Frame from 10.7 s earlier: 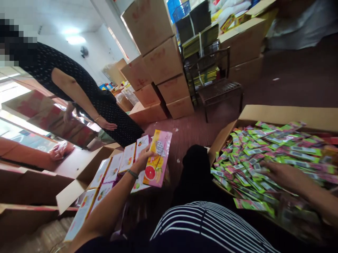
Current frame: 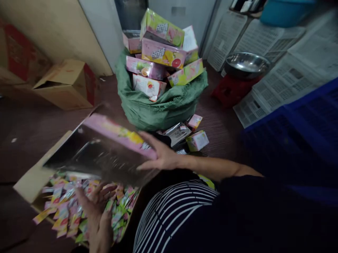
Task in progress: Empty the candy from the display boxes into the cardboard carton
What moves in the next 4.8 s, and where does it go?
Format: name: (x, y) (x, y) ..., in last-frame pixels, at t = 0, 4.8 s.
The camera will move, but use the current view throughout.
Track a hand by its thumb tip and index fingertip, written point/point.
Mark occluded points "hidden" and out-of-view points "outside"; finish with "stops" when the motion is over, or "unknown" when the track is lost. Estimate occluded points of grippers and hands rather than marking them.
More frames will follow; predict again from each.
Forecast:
pink and yellow grapefruit candy box: (103, 149) (177, 137)
left hand: (108, 201)/(89, 182) (43, 215)/(59, 200)
right hand: (137, 172)/(135, 132) (83, 175)/(87, 177)

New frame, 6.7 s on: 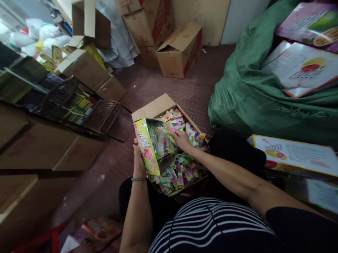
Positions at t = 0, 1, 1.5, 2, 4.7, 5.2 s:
green and pink guava candy box: (155, 145) (135, 138) (110, 147) (106, 151) hidden hidden
left hand: (133, 144)/(145, 139) (127, 138)/(120, 128) (102, 150)/(99, 146) (97, 154)/(98, 148) (150, 196)/(147, 182) outside
right hand: (169, 133)/(176, 139) (163, 164)/(160, 153) (165, 139)/(159, 132) (180, 165)/(172, 155) unknown

